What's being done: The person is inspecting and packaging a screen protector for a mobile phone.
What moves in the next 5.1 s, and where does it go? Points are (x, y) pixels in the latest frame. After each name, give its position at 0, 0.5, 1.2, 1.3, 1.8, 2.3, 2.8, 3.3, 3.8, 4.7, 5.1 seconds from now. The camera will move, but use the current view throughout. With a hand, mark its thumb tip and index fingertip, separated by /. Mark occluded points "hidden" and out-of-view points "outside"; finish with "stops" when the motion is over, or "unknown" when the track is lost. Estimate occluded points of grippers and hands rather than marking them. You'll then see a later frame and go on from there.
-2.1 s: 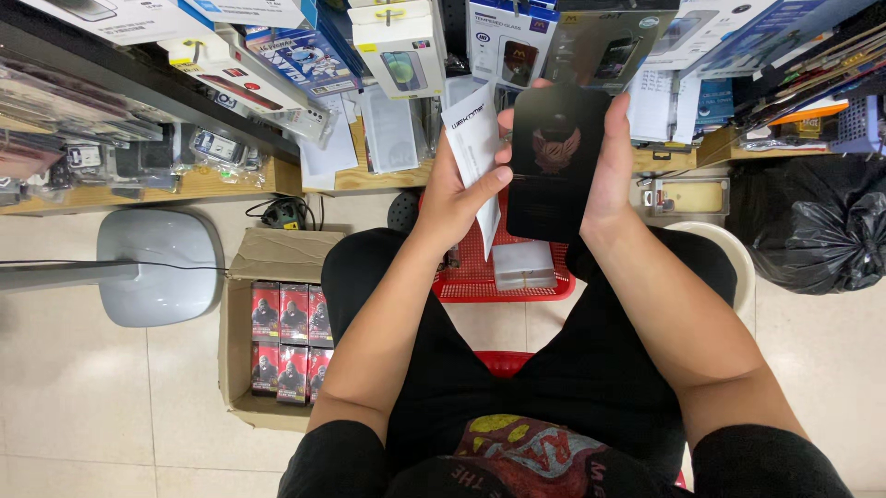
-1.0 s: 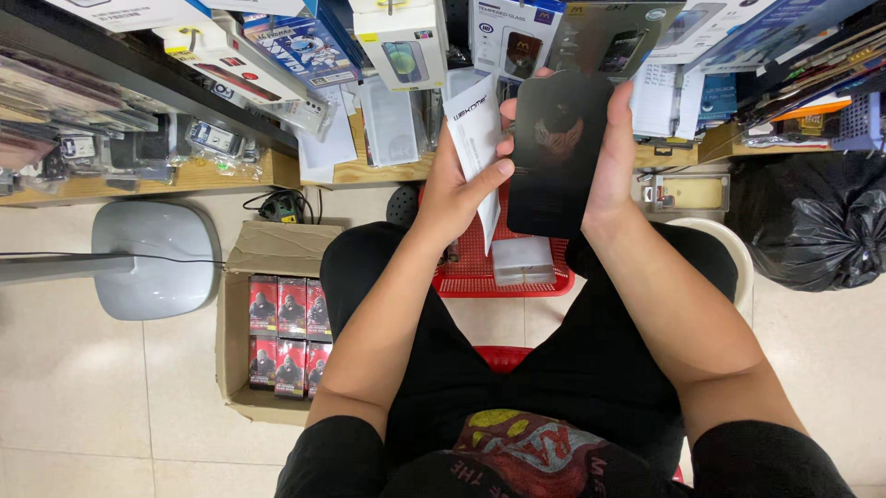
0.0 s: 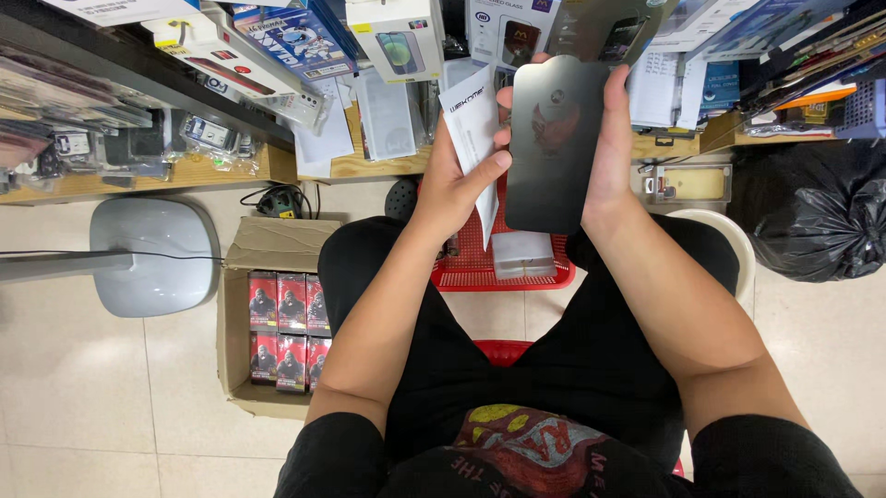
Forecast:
right hand: (623, 68)/(537, 66) (623, 69)/(535, 66) (622, 70)/(535, 65) (622, 70)/(535, 67) (622, 70)/(534, 67) (618, 69)/(535, 67) (621, 66)/(536, 62) (605, 61)/(529, 68) (616, 68)/(531, 62) (618, 76)/(534, 68) (617, 76)/(533, 68)

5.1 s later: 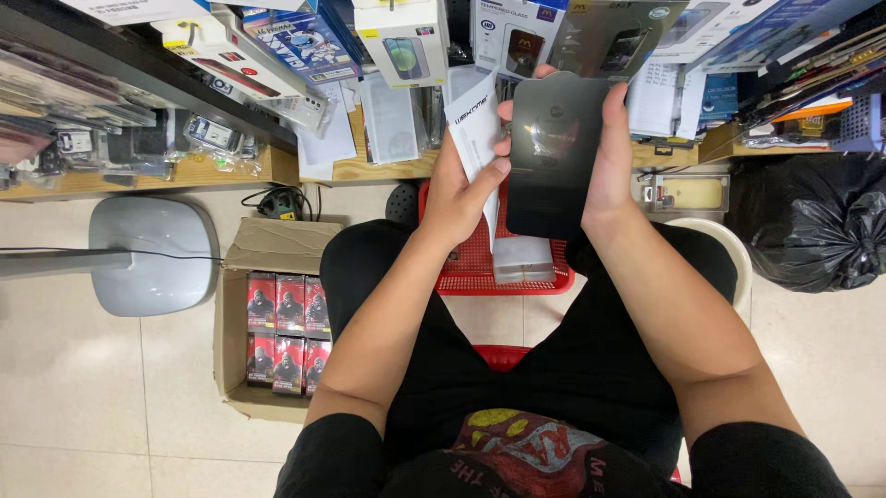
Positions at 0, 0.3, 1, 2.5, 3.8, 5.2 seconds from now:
black glass screen protector with eagle logo: (555, 155) (556, 157) (557, 156) (556, 156) (512, 138) (497, 175)
white paper sleeve: (476, 147) (477, 147) (478, 146) (477, 146) (483, 163) (475, 189)
left hand: (503, 162)/(487, 115) (505, 161)/(494, 113) (504, 162)/(486, 113) (504, 161)/(485, 110) (505, 156)/(514, 129) (462, 160)/(514, 160)
right hand: (621, 86)/(538, 77) (622, 86)/(539, 76) (625, 84)/(539, 74) (623, 84)/(536, 78) (539, 124)/(545, 62) (536, 185)/(521, 98)

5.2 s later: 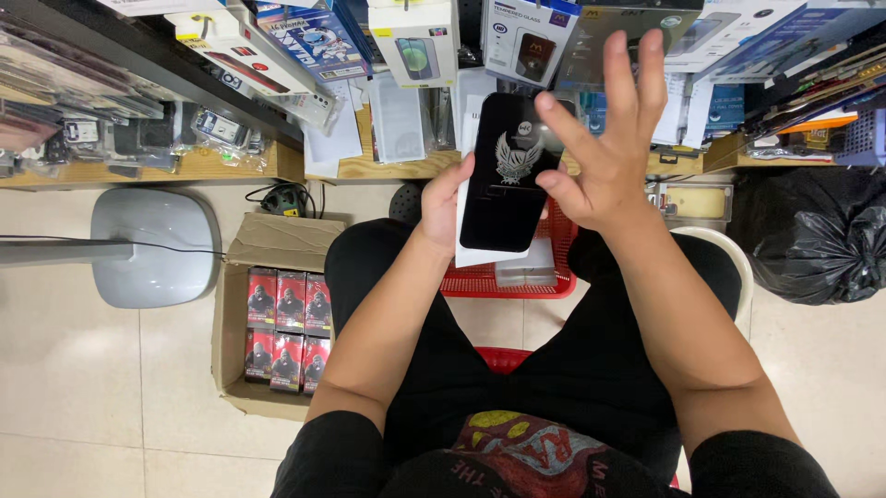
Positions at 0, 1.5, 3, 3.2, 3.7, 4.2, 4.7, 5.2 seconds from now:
black glass screen protector with eagle logo: (508, 173) (511, 172) (501, 162) (509, 169) (509, 169) (522, 182) stops
white paper sleeve: (485, 187) (478, 173) (478, 180) (481, 187) (490, 192) (498, 195) stops
left hand: (473, 158)/(525, 159) (480, 153)/(530, 162) (464, 142)/(527, 133) (470, 151)/(537, 142) (465, 144)/(540, 141) (479, 154)/(554, 157) stops
right hand: (548, 183)/(536, 96) (547, 164)/(544, 80) (577, 121)/(573, 53) (588, 124)/(559, 70) (563, 130)/(550, 91) (586, 144)/(551, 93) (591, 145)/(552, 94) (587, 142)/(544, 91)

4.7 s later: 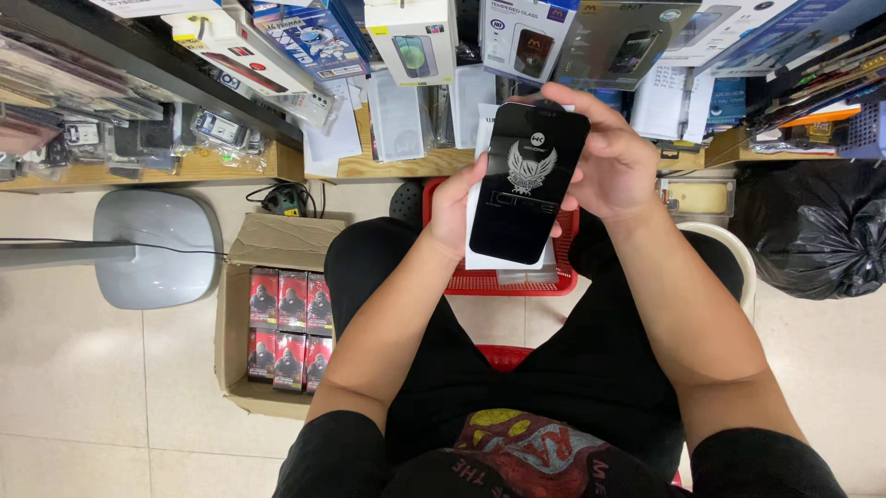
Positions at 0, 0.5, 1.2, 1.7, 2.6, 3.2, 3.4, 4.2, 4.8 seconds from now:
black glass screen protector with eagle logo: (527, 183) (527, 179) (536, 192) (575, 166) (653, 111) (642, 106) (641, 106) (611, 103) (609, 98)
white paper sleeve: (501, 194) (501, 194) (506, 206) (500, 194) (512, 207) (524, 203) (528, 209) (528, 229) (533, 231)
left hand: (486, 156)/(556, 155) (484, 154)/(555, 154) (495, 159)/(568, 168) (503, 160)/(534, 151) (521, 160)/(521, 165) (539, 189)/(527, 189) (541, 195)/(530, 191) (533, 165)/(542, 184) (532, 164)/(540, 183)
right hand: (591, 142)/(551, 91) (586, 139)/(543, 89) (599, 151)/(554, 73) (648, 120)/(582, 45) (728, 52)/(652, 15) (713, 50)/(621, 28) (712, 51)/(615, 31) (681, 48)/(602, 26) (681, 51)/(602, 20)

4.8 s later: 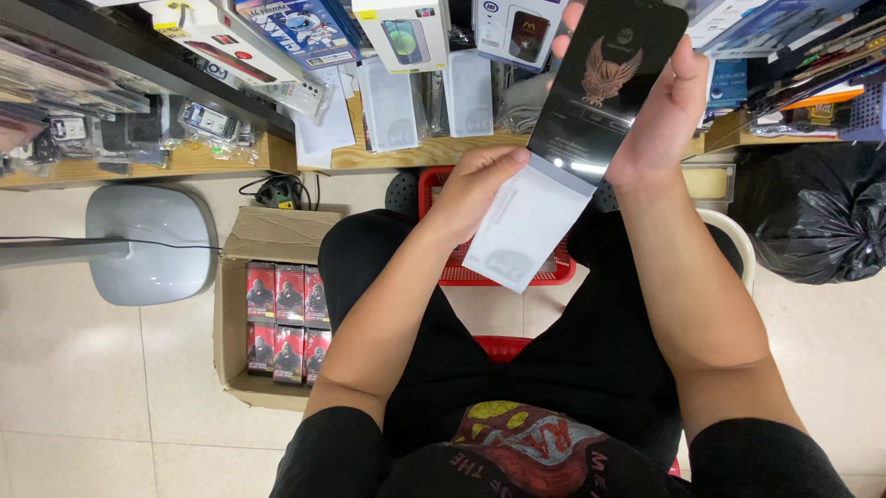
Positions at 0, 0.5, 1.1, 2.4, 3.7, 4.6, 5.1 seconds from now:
black glass screen protector with eagle logo: (605, 86) (589, 95) (513, 105) hidden hidden hidden hidden
white paper sleeve: (527, 224) (528, 215) (509, 179) (477, 122) (497, 103) (474, 86) (497, 102)
left hand: (526, 155)/(535, 175) (514, 147)/(512, 150) (473, 119)/(478, 117) (452, 107)/(434, 100) (472, 111)/(436, 103) (441, 99)/(410, 79) (458, 108)/(437, 84)
right hand: (679, 35)/(597, 3) (658, 49)/(577, 15) (557, 107)/(517, 83) (491, 165)/(489, 143) (510, 106)/(554, 82) (513, 107)/(576, 25) (544, 84)/(552, 72)

